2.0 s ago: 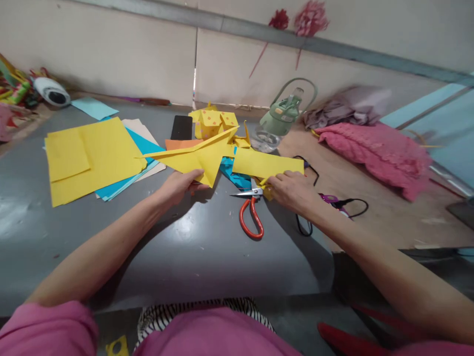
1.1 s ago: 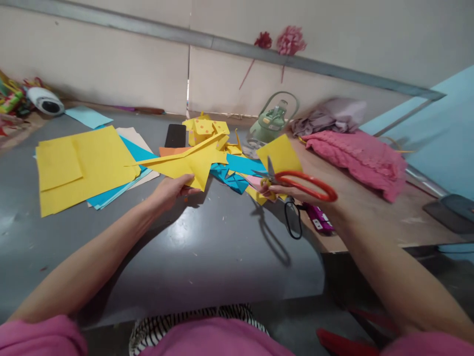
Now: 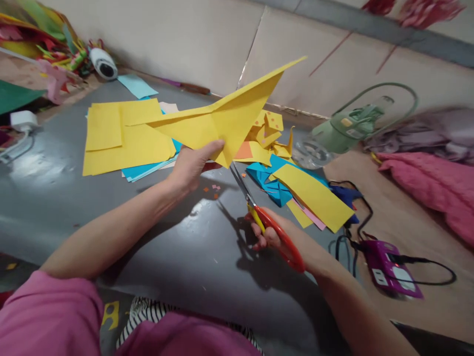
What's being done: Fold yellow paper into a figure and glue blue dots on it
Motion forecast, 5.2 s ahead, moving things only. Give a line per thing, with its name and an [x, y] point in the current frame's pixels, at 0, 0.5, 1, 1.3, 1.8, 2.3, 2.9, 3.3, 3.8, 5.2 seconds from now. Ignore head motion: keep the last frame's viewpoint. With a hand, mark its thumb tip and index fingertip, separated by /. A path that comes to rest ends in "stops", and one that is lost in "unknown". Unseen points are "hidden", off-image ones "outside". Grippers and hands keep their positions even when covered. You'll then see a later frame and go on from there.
folded yellow paper triangle: [217, 125] [215, 130] [219, 132] [220, 132] [223, 131] [224, 132] [222, 132] [221, 136] [223, 134] [225, 144]
red and yellow handled scissors: [275, 207] [251, 210] [252, 209] [253, 209] [253, 209] stops
left hand: [226, 141]/[219, 136] [228, 141]/[221, 138] [228, 145]/[223, 144] [229, 146]/[225, 142] [234, 145]/[223, 135] [233, 146]/[224, 145] [232, 147]/[223, 144] [226, 144]/[224, 144] [232, 145]/[222, 155] [228, 158]/[223, 161]

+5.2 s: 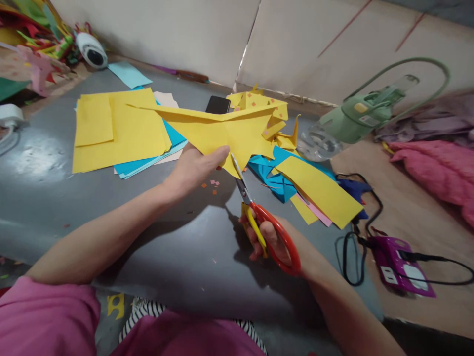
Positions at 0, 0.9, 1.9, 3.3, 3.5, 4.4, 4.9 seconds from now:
folded yellow paper triangle: [223, 134] [229, 142] [238, 153] [242, 160] [238, 150] [248, 173] [232, 200]
red and yellow handled scissors: [255, 211] [255, 209] [259, 212] [262, 211] [261, 207] [300, 217] [300, 217]
left hand: [227, 151]/[221, 154] [234, 156]/[228, 160] [249, 163]/[236, 177] [252, 171]/[247, 174] [246, 157]/[239, 165] [247, 177]/[254, 171] [227, 244]/[211, 246]
right hand: [258, 220]/[247, 229] [256, 218]/[249, 229] [262, 214]/[251, 224] [263, 211]/[250, 220] [262, 214]/[254, 220] [269, 196]/[259, 192] [256, 204]/[249, 204]

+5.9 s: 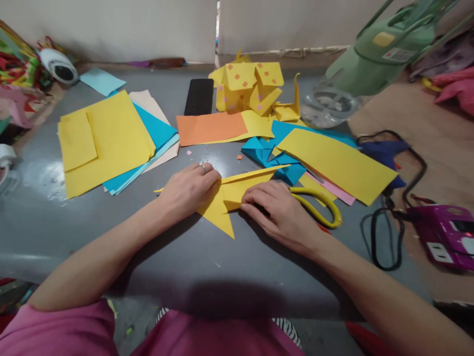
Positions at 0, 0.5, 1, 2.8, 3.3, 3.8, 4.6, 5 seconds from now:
folded yellow paper triangle: [223, 196] [225, 196] [223, 194] [227, 177] [228, 181] [232, 184] stops
red and yellow handled scissors: [311, 200] [311, 200] [311, 200] [329, 203] [288, 224] [284, 220] [282, 219] [280, 218]
left hand: [212, 181]/[212, 183] [210, 178]/[217, 177] [210, 175]/[216, 174] [208, 167]/[213, 166] [211, 170]/[219, 165] [216, 173]/[223, 168] stops
right hand: [242, 203]/[243, 206] [241, 196]/[239, 193] [246, 201]/[241, 201] [326, 234]/[320, 219] [268, 254]/[285, 244] [268, 242]/[290, 240] [263, 232]/[281, 233] [263, 230]/[277, 230]

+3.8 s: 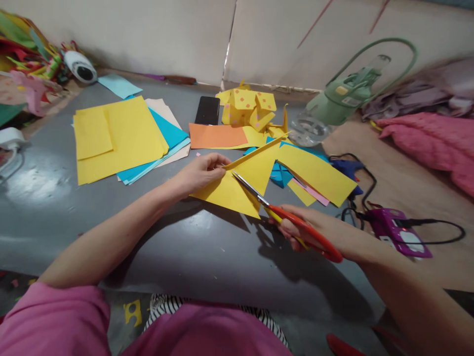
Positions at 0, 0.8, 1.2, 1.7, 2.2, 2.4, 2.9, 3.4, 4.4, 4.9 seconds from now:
folded yellow paper triangle: [237, 182] [237, 182] [237, 182] [237, 182] [237, 182] [239, 184] [225, 192] [224, 197] stops
red and yellow handled scissors: [278, 214] [277, 211] [276, 211] [277, 212] [277, 212] [279, 215] [309, 198] stops
left hand: [224, 172]/[230, 168] [227, 172]/[231, 169] [227, 173]/[231, 169] [227, 173]/[231, 169] [227, 173]/[231, 169] [227, 173]/[232, 170] [213, 173]/[221, 174] [216, 176]/[223, 178] [219, 180]/[222, 185] [218, 188]/[221, 200]
right hand: [270, 225]/[284, 228] [266, 216]/[276, 223] [266, 215]/[273, 222] [268, 219]/[271, 224] [268, 208]/[270, 219] [270, 226]/[277, 228] [306, 204]/[321, 205] [244, 206]/[236, 206] [236, 201]/[235, 200] [234, 201]/[233, 200]

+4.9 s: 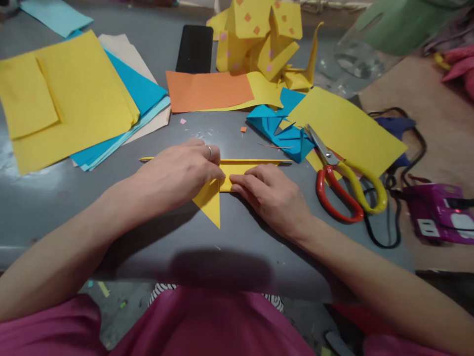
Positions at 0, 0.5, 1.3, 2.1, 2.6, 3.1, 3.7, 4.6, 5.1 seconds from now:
folded yellow paper triangle: [222, 181] [224, 176] [220, 174] [221, 177] [219, 173] [214, 169] [215, 167] [224, 171] [224, 171]
left hand: [210, 169]/[217, 182] [211, 183]/[212, 190] [208, 201]/[212, 204] [195, 202]/[203, 187] [201, 187]/[199, 187] [197, 173]/[204, 156] [200, 169]/[204, 163] [208, 183]/[212, 186] [201, 190]/[219, 185]
right hand: [233, 185]/[233, 181] [233, 200]/[226, 194] [237, 211]/[234, 196] [218, 229]/[219, 215] [216, 222]/[208, 199] [213, 220]/[212, 181] [218, 212]/[218, 180] [234, 191]/[228, 182] [238, 190]/[226, 185]

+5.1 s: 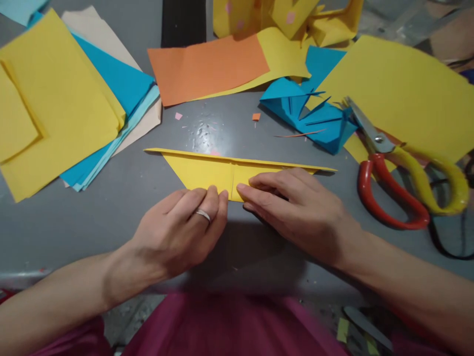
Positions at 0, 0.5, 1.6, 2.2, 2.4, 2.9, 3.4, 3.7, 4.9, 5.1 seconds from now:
left hand: [206, 206]/[228, 196] [211, 216]/[235, 197] [213, 200]/[223, 196] [208, 197]/[222, 197] [215, 192]/[219, 193] [218, 190]/[218, 193] [222, 198]/[219, 204] [221, 203]/[218, 211] [223, 198]/[228, 199] [223, 197]/[226, 196]
right hand: [252, 199]/[237, 192] [253, 199]/[237, 191] [255, 197]/[238, 190] [256, 198]/[235, 191] [257, 197]/[234, 193] [254, 196]/[234, 190] [258, 198]/[240, 191] [263, 199]/[240, 193] [253, 199]/[243, 201] [255, 203]/[239, 203]

